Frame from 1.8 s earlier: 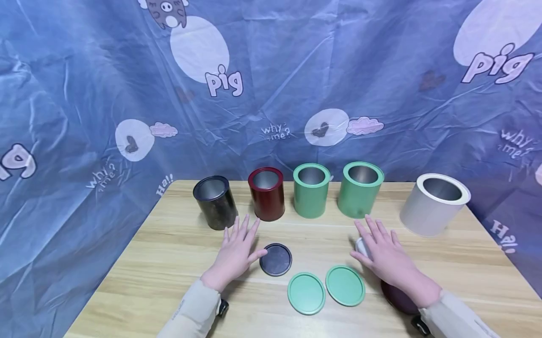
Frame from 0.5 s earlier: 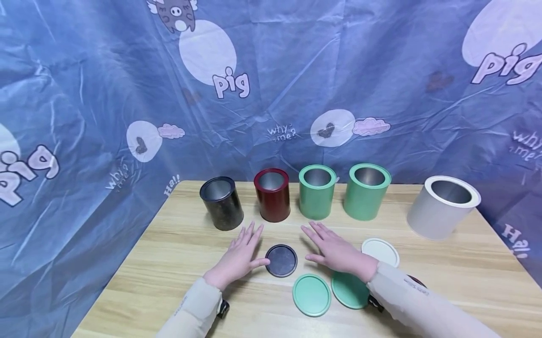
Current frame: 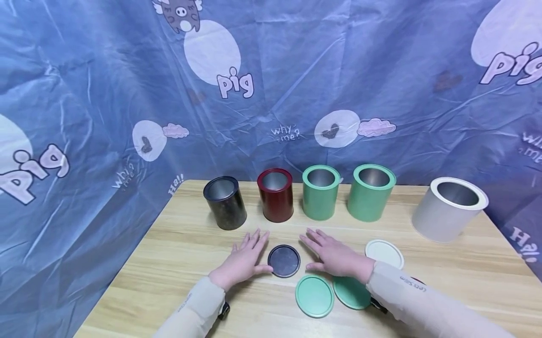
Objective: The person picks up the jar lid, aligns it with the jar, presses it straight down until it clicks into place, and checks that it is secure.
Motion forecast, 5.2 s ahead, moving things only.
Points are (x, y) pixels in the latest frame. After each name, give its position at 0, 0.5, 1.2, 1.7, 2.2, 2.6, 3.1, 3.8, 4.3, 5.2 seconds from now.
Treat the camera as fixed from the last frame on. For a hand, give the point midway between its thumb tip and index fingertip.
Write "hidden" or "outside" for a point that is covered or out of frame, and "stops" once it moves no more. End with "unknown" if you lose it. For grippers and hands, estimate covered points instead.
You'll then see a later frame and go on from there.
black round lid: (284, 260) (284, 260) (284, 260) (284, 260) (283, 260) (283, 260) (283, 258) (282, 254) (279, 246) (268, 229)
left hand: (276, 253) (277, 260) (275, 263) (278, 263) (279, 263) (280, 263) (279, 262) (280, 257) (277, 248) (263, 232)
right hand: (308, 254) (309, 257) (302, 262) (299, 262) (298, 262) (298, 262) (297, 261) (296, 255) (293, 247) (283, 230)

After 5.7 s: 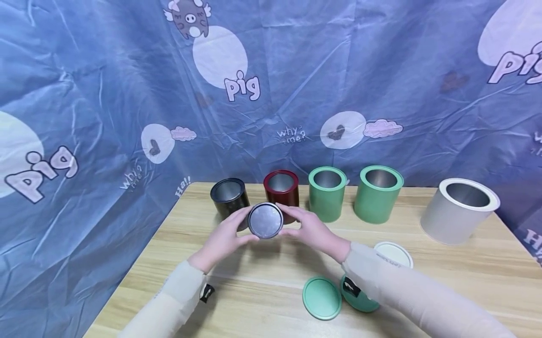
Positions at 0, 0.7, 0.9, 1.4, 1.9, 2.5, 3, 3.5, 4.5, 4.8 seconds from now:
black round lid: (265, 221) (252, 208) (249, 203) (243, 195) (237, 192) (232, 188) (228, 186) (228, 188) stops
left hand: (261, 224) (248, 211) (244, 205) (238, 197) (230, 193) (225, 190) (222, 187) (221, 189) (221, 193) (221, 194)
right hand: (282, 221) (267, 208) (263, 203) (256, 195) (248, 192) (242, 188) (238, 184) (238, 187) stops

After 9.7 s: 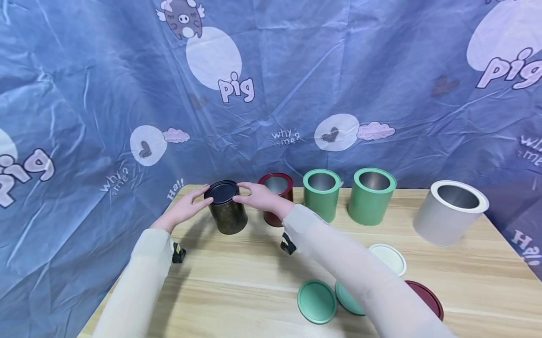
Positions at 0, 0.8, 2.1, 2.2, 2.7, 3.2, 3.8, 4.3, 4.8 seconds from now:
left hand: (213, 192) (239, 189) (334, 246) (344, 250) (378, 275) (400, 294) (406, 309) (411, 313) (406, 314)
right hand: (238, 192) (269, 196) (359, 238) (366, 242) (402, 270) (417, 288) (426, 310) (432, 320) (433, 322)

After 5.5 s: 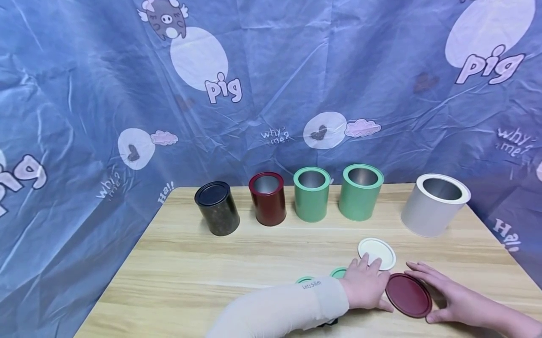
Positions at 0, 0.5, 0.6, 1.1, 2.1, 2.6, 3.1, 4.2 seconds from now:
dark red round lid: (408, 295) (408, 295) (408, 295) (406, 294) (404, 285) (400, 279) (390, 271) (360, 249)
left hand: (401, 297) (403, 298) (403, 299) (400, 300) (399, 291) (396, 286) (387, 275) (357, 249)
right hand: (425, 301) (424, 301) (424, 301) (422, 299) (420, 289) (417, 283) (407, 275) (375, 252)

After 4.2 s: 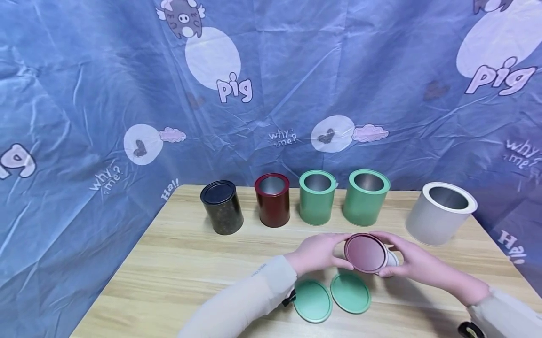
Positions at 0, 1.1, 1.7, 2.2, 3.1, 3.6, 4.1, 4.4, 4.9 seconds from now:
dark red round lid: (365, 253) (323, 222) (302, 206) (291, 195) (280, 180) (276, 175) (273, 177) (273, 181) (272, 183)
left hand: (362, 253) (318, 223) (299, 208) (287, 197) (277, 180) (273, 176) (270, 177) (269, 181) (269, 184)
right hand: (381, 257) (336, 223) (316, 207) (306, 195) (295, 177) (288, 173) (286, 175) (285, 179) (284, 181)

